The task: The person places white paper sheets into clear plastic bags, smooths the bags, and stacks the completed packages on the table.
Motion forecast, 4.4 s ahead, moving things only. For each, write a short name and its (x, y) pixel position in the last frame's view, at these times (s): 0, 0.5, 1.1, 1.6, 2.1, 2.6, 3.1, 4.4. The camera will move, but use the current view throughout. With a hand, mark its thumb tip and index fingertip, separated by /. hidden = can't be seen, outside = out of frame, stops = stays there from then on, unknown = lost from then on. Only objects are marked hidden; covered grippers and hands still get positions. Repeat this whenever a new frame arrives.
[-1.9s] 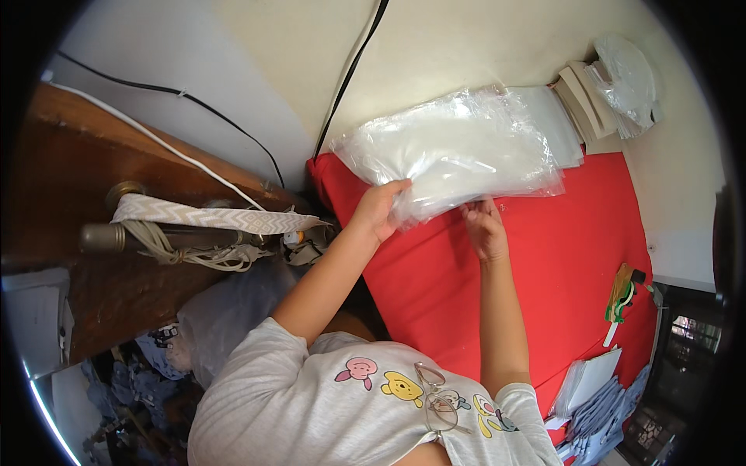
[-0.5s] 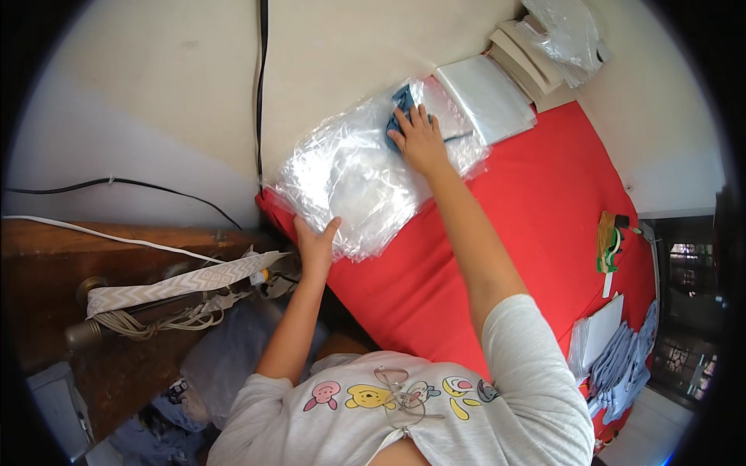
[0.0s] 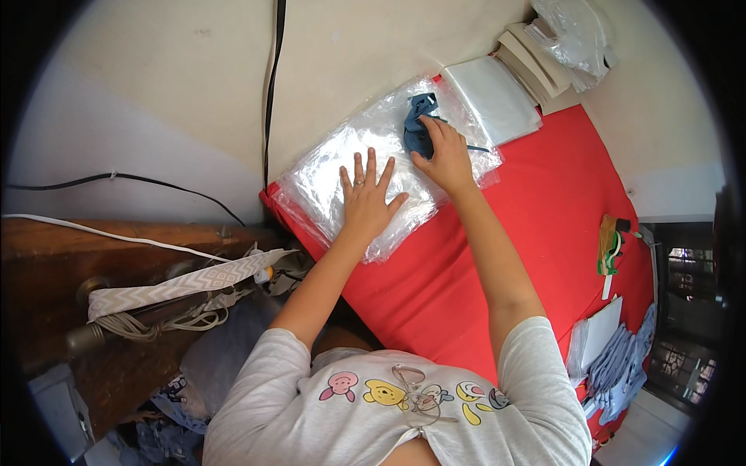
clear plastic bag: hidden hidden (599, 334) (586, 341) (479, 301) (473, 293) (472, 303) (462, 312)
white paper sheet: hidden hidden (605, 333) (606, 365) (503, 349) (509, 394) stops
left hand: (405, 196)/(391, 159) (406, 185)/(392, 149) (417, 228)/(410, 204) (429, 321)/(427, 311) (433, 294)/(424, 276) (460, 310)/(472, 280) unknown
right hand: (414, 156)/(421, 118) (447, 228)/(461, 195) (572, 348)/(584, 344) (558, 372)/(559, 367) (491, 359)/(509, 349) (488, 336)/(493, 337) (486, 349)/(489, 349) (502, 339)/(505, 345)

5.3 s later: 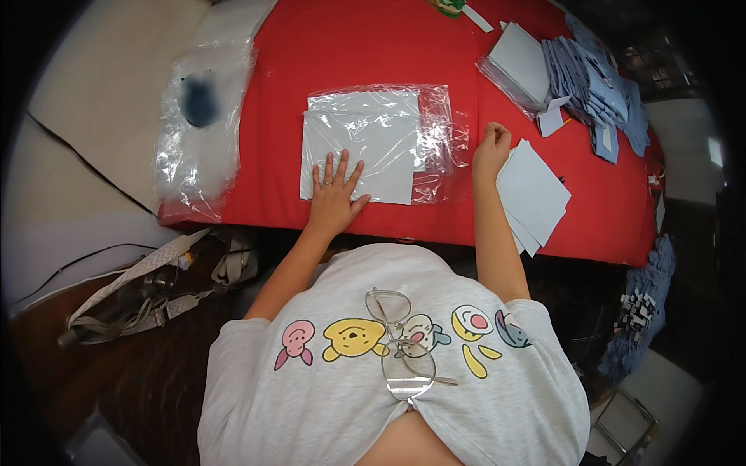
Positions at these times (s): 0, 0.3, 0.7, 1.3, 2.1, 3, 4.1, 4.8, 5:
clear plastic bag: (379, 157) (365, 157) (366, 153) (368, 146) (388, 144) (375, 150) (385, 175) stops
white paper sheet: (357, 157) (356, 157) (353, 155) (507, 149) (536, 196) stops
clear plastic bag: (382, 107) (382, 107) (382, 107) (382, 107) (382, 107) (376, 129) (424, 88) (390, 155) (390, 157)
white paper sheet: (367, 103) (367, 103) (367, 103) (367, 103) (367, 103) (362, 131) (407, 86) (379, 156) (377, 160)
right hand: (484, 123)/(482, 122) (416, 143)/(415, 139) (403, 146)/(393, 150) (530, 165)/(522, 170) (462, 158)/(468, 154) (415, 171)/(422, 144) (470, 94)/(455, 77) (452, 144)/(461, 134) (441, 164)/(461, 147)

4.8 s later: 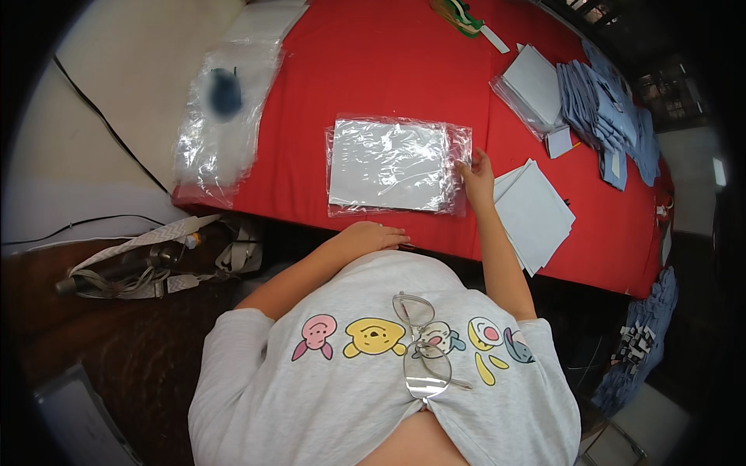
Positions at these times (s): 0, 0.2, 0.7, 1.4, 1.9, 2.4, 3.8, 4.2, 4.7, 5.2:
white paper sheet: (388, 164) (385, 166) (389, 167) (389, 167) (389, 167) (390, 170) (547, 220) stops
left hand: (395, 254)/(403, 239) (401, 209)/(405, 183) (396, 196)/(395, 163) unknown
right hand: (460, 159)/(470, 150) (448, 177)/(468, 162) (467, 191)/(470, 193) (461, 158)/(471, 157) (480, 157)/(472, 153) (431, 173)/(441, 175) (453, 180)/(459, 161) (446, 187)/(454, 165) (461, 205)/(468, 201) (467, 222)/(471, 210)

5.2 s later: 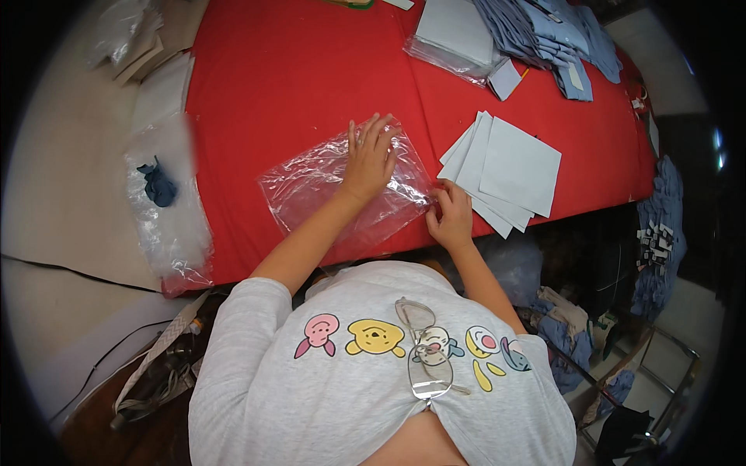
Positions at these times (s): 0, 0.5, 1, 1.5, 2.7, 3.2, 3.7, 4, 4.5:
clear plastic bag: hidden (452, 31) (452, 32) (451, 31) (370, 175) (375, 175) (382, 176) (386, 176) (392, 176)
white paper sheet: hidden (456, 25) (454, 25) (454, 24) (362, 176) stops
right hand: (436, 206)/(435, 193) (382, 179)/(387, 149) (444, 70)/(446, 68) (443, 64)/(444, 65) (408, 192)/(409, 163) (443, 181)/(447, 179) (513, 173)/(512, 176) (475, 161)/(480, 158) (484, 126)/(477, 130)

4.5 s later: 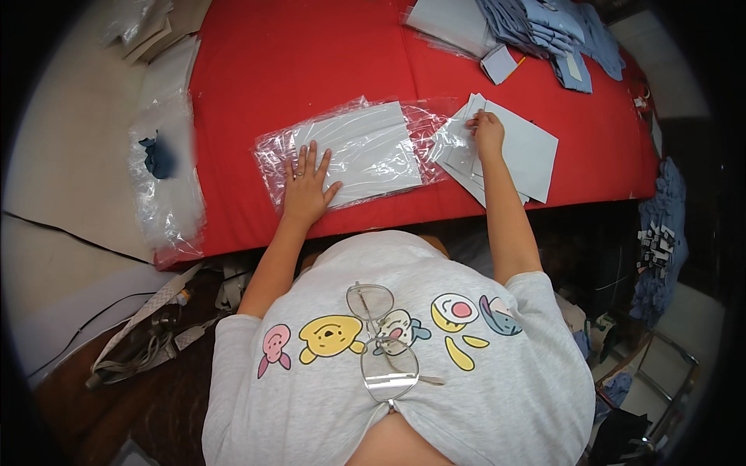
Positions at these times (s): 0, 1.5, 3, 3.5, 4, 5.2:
clear plastic bag: (385, 156) (373, 144) (334, 164) (334, 164) hidden hidden
white paper sheet: (359, 160) (518, 144) stops
clear plastic bag: hidden (447, 21) (444, 16) outside (337, 150) (334, 161)
white paper sheet: hidden (449, 17) (446, 7) outside (325, 152) (320, 170)
right hand: (479, 109)/(471, 114) (498, 149)/(500, 161) (446, 21)/(451, 16) outside (412, 154)/(406, 155) (427, 154)/(436, 155)

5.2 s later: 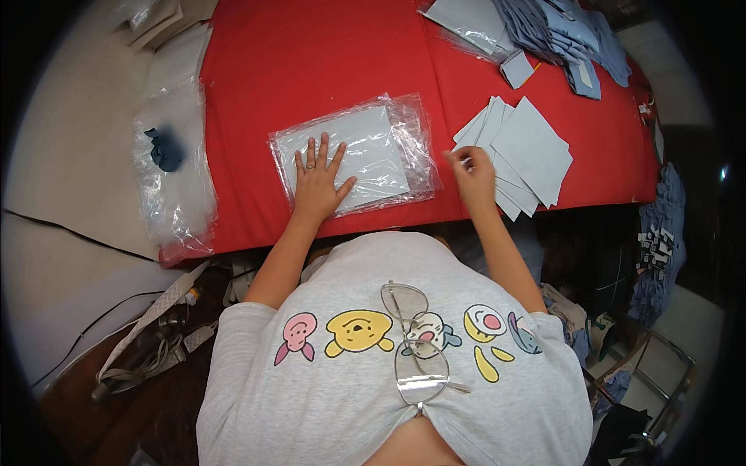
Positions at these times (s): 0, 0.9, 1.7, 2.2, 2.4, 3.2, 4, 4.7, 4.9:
white paper sheet: (344, 160) (344, 160) (344, 160) (342, 168) (356, 164) (520, 147) stops
right hand: (450, 155)/(459, 156) (420, 150)/(429, 137) (426, 125)/(420, 118) (392, 166)/(401, 169) (403, 164)/(411, 166) (443, 179)/(462, 180) (419, 193)/(409, 166) (408, 219)/(408, 179) (443, 166)/(447, 139)

